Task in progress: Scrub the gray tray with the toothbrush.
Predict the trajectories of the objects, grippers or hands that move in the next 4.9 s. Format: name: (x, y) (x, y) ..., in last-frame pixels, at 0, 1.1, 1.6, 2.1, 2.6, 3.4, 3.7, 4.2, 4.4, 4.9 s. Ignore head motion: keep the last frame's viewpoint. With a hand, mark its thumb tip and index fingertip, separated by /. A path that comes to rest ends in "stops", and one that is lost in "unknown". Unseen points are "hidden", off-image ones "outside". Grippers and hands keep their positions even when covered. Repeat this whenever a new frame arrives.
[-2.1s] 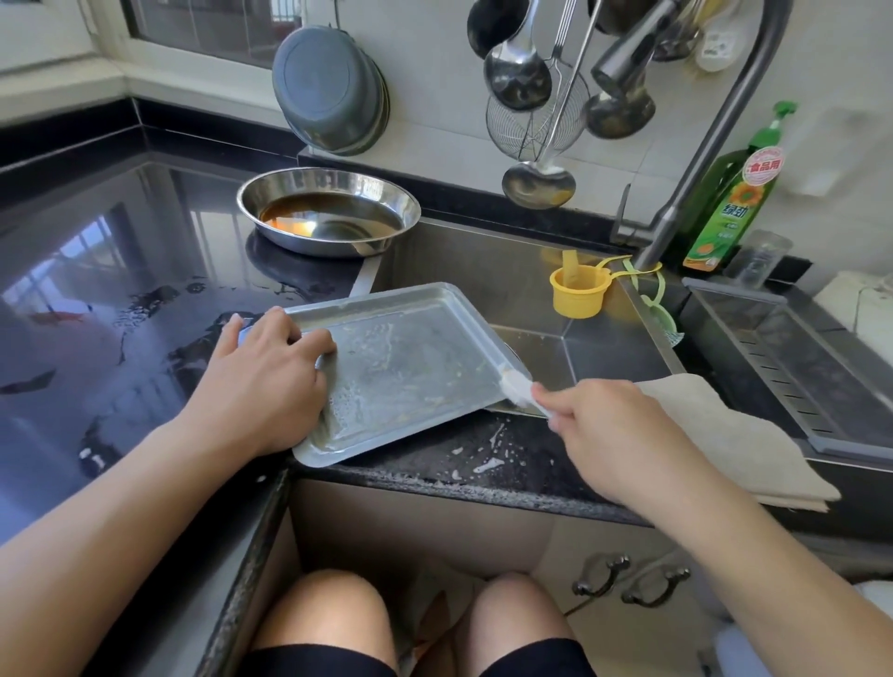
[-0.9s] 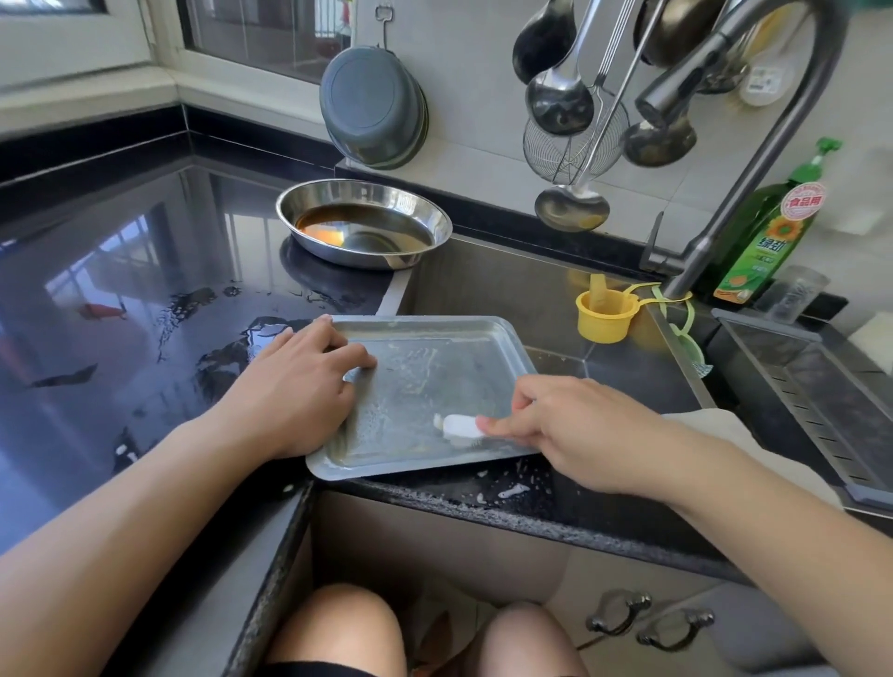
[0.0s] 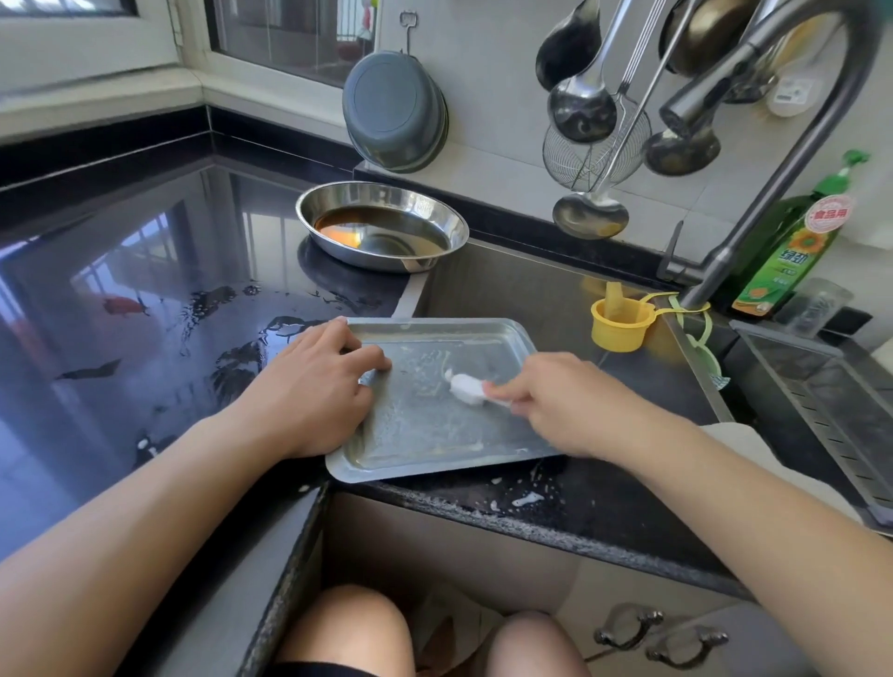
gray rectangular tray: (430, 394) (435, 397) (435, 399) (438, 398) (418, 391) (411, 437) (416, 441) (423, 438) stops
white toothbrush: (481, 394) (449, 372) (413, 342) (499, 349) (512, 353) (491, 387) (402, 338) (437, 356) (413, 341) (424, 391)
left hand: (362, 378)/(391, 358) (366, 378)/(391, 360) (371, 378)/(394, 358) (377, 387)/(393, 360) (436, 447)/(399, 478) (408, 472)/(436, 463) (404, 468)/(429, 462) (417, 463)/(431, 467) stops
right hand: (515, 394)/(472, 382) (483, 374)/(441, 363) (446, 345)/(406, 334) (530, 353)/(490, 334) (551, 367)/(504, 379) (532, 387)/(480, 371) (434, 345)/(414, 335) (472, 361)/(434, 347) (447, 346)/(411, 330) (461, 395)/(421, 381)

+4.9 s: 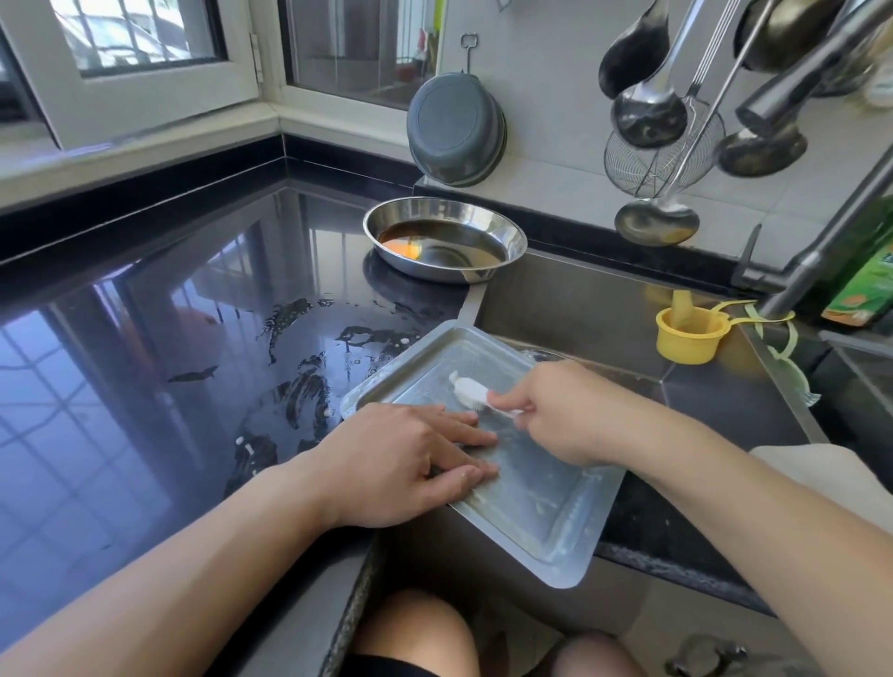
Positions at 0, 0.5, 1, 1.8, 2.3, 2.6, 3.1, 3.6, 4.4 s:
white toothbrush: (487, 399) (499, 365) (518, 355) (517, 346) (574, 395) (494, 357) (575, 388) (460, 375) (483, 354)
left hand: (484, 464)/(496, 473) (483, 465)/(496, 473) (469, 442)/(453, 465) (447, 454)/(496, 447) (434, 432)/(471, 440) (437, 443)/(486, 431) (436, 440)/(488, 427) (438, 438)/(487, 429) (419, 433)/(431, 455)
right hand: (524, 404)/(483, 389) (532, 363)/(498, 351) (551, 363)/(533, 354) (536, 358)/(519, 344) (622, 388)/(574, 389) (532, 358)/(497, 350) (627, 385)/(571, 384) (494, 379)/(457, 373) (518, 351)/(483, 341)

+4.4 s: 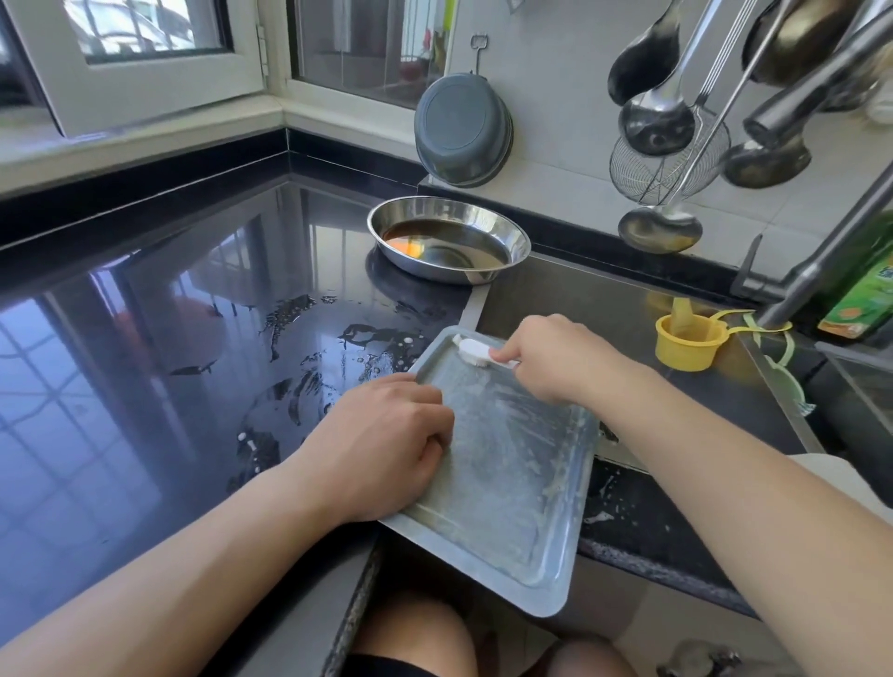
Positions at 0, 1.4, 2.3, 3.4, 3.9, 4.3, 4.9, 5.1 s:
gray rectangular tray: (491, 461) (483, 453) (485, 447) (460, 407) (457, 402) (475, 399) stops
white toothbrush: (487, 356) (539, 377) (546, 377) (526, 413) (455, 463) (458, 359) (494, 421) (538, 368)
left hand: (424, 433)/(435, 456) (401, 394)/(400, 392) (386, 407)/(409, 375) (360, 388)/(380, 343) (354, 384)/(379, 340) (364, 401)/(388, 347) (374, 399)/(394, 341) (377, 399)/(397, 343)
right hand: (523, 354)/(487, 342) (571, 381)/(528, 371) (586, 382)/(537, 369) (559, 421)/(517, 404) (504, 458)/(441, 458) (497, 365)/(448, 354) (537, 422)/(491, 417) (562, 368)/(530, 358)

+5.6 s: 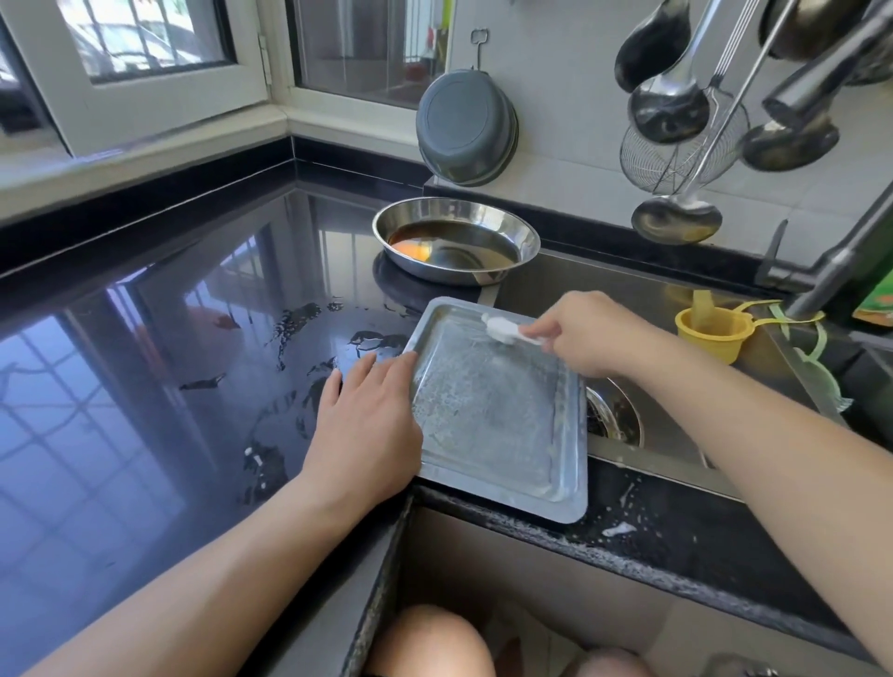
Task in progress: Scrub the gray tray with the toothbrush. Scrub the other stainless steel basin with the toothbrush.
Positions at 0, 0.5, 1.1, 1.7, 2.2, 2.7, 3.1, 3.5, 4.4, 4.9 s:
gray rectangular tray: (491, 405) (491, 404) (495, 411) (562, 372) (622, 392) (616, 424) (629, 428) stops
white toothbrush: (516, 334) (528, 321) (624, 363) (689, 322) (713, 321) (697, 328) (675, 352) (636, 361) (690, 322) (744, 312)
shallow stainless steel basin: (456, 240) (456, 240) (456, 240) (456, 240) (456, 240) (456, 240) (456, 240) (456, 239) (478, 254) (574, 310)
left hand: (385, 406)/(406, 339) (383, 406)/(408, 352) (384, 409)/(402, 347) (456, 312)/(447, 331) (546, 372)/(559, 380) (552, 414)/(528, 410) (574, 366)/(573, 367) (473, 279)/(462, 279) (451, 287)/(447, 277) (580, 266)/(587, 274)
right hand: (553, 333)/(518, 324) (559, 334)/(541, 318) (655, 371)/(622, 362) (696, 352)/(686, 323) (715, 342)/(711, 313) (706, 349)/(695, 320) (691, 372)/(670, 347) (654, 379)/(631, 353) (699, 344)/(689, 315) (757, 337)/(746, 306)

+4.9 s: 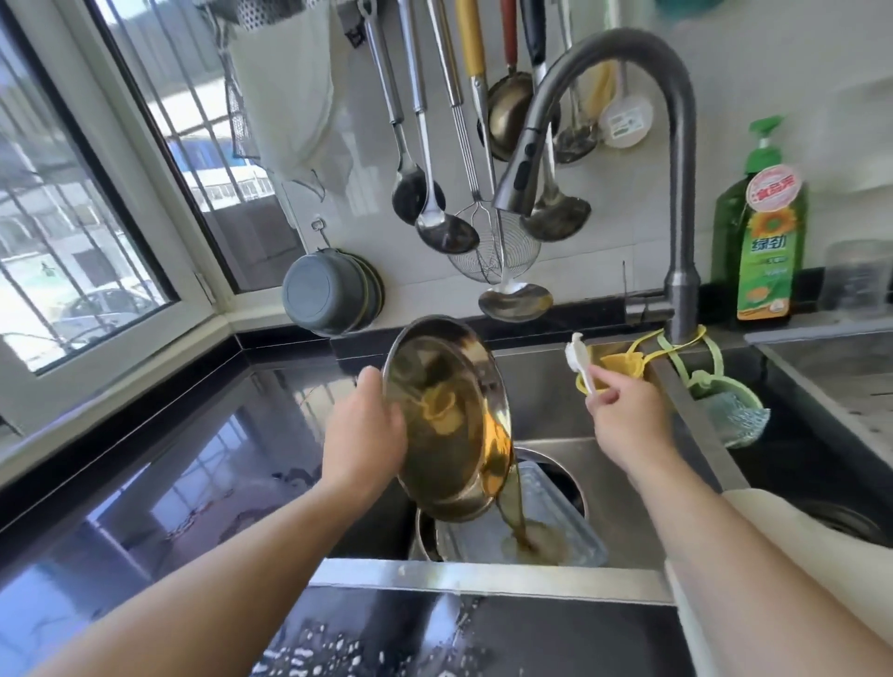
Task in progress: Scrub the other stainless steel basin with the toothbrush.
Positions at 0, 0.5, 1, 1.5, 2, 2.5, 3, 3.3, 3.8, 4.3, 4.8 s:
white toothbrush: (586, 370) (582, 376) (486, 401) (308, 557) (313, 516) (290, 534) (367, 452) (319, 488) (287, 566) (366, 457) (394, 457)
shallow stainless steel basin: (446, 417) (429, 402) (382, 462) (392, 508) (399, 511) (405, 511) (406, 508) (408, 510) (404, 507) (410, 509) (403, 504)
left hand: (382, 397)/(381, 405) (345, 406)/(346, 406) (271, 514)/(263, 503) (250, 537)/(257, 505) (249, 529)/(277, 498) (246, 538)/(278, 505) (247, 544)/(278, 507) (252, 533)/(276, 508) (241, 539)/(270, 511) stops
right hand: (605, 391)/(590, 362) (601, 398)/(588, 368) (513, 416)/(485, 389) (341, 537)/(305, 546) (351, 508)/(318, 527) (316, 533)/(286, 542) (383, 444)/(386, 446) (346, 478)/(327, 486) (307, 561)/(291, 567) (383, 453)/(371, 458) (413, 453)/(404, 459)

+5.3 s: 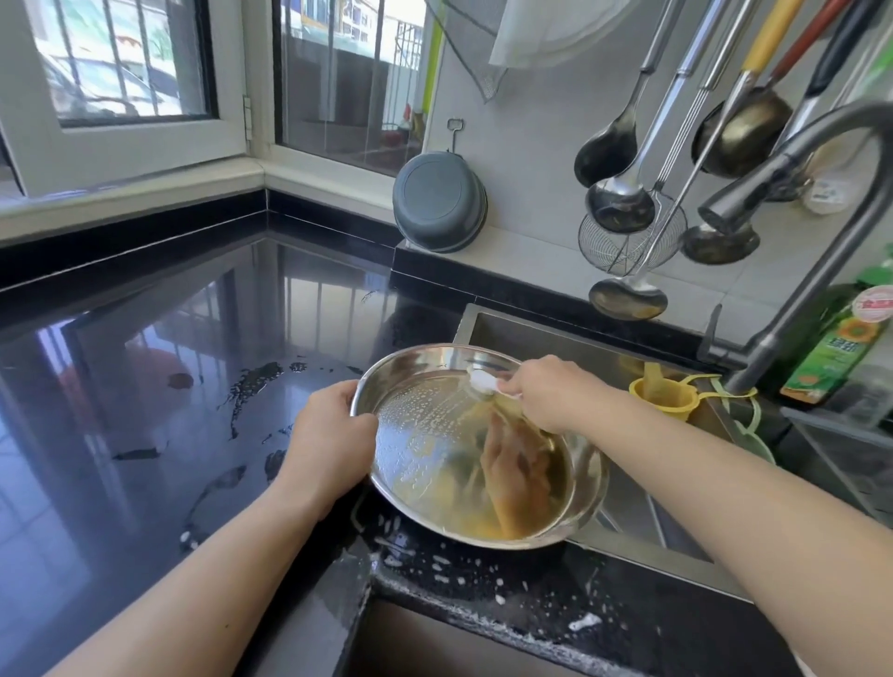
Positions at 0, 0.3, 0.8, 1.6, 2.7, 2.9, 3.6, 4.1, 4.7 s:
white toothbrush: (495, 385) (542, 409) (557, 429) (416, 469) (459, 432) (471, 507) (503, 431) (507, 430) (521, 470)
shallow stainless steel basin: (479, 445) (481, 448) (481, 450) (478, 442) (478, 442) (473, 442) (472, 434) (468, 428) (446, 490)
left hand: (359, 429)/(396, 409) (363, 430)/(394, 413) (364, 426)/(391, 416) (355, 417)/(396, 397) (357, 420)/(393, 406) (357, 419)/(391, 404) (356, 419)/(388, 401) (350, 439)/(366, 454) (363, 515)/(337, 547)
right hand: (534, 387)/(499, 388) (585, 404)/(574, 411) (596, 425)/(589, 431) (460, 470)/(419, 463) (482, 442)/(452, 438) (504, 502)/(473, 508) (522, 428)/(495, 428) (560, 429)/(500, 422) (563, 470)/(515, 463)

